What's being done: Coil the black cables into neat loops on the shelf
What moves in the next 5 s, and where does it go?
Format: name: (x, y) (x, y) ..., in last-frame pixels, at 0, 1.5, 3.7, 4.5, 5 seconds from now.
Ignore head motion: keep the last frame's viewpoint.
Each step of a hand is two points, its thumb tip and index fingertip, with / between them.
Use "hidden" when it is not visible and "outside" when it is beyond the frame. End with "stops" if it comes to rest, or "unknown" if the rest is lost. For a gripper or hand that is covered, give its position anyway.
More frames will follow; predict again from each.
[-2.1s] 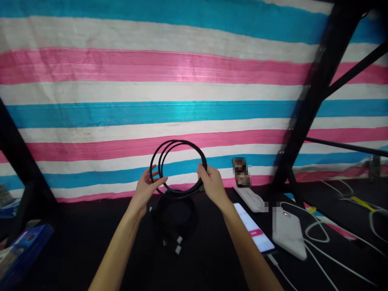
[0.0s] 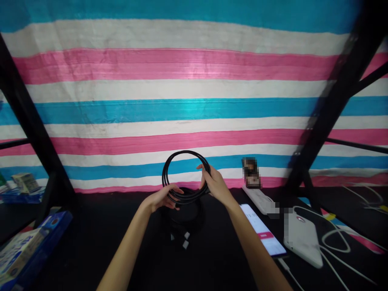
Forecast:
coiled black cable: (186, 176) (182, 202) stops
left hand: (178, 187)/(183, 194) (170, 204)/(163, 200) unknown
right hand: (202, 168)/(196, 168) (199, 202)/(200, 197) unknown

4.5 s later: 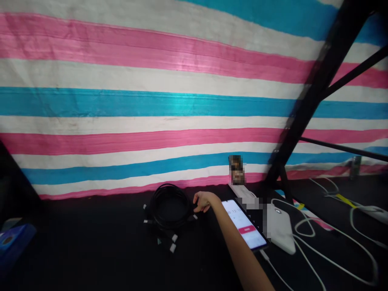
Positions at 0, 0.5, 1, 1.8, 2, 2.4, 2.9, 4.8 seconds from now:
coiled black cable: (170, 203) (170, 203) (172, 202) (172, 203) (171, 203) (171, 205) (169, 206) (90, 221)
bundle of coiled black cables: (169, 218) (169, 218) (169, 218) (169, 218) (169, 218) (169, 218) (169, 218) (87, 237)
right hand: (192, 207)/(193, 205) (191, 201)/(191, 202) (184, 202)/(182, 192) (182, 199)/(181, 191) (180, 196)/(180, 189) (180, 196)/(182, 192) (184, 201)/(190, 205) (181, 209)/(180, 204)

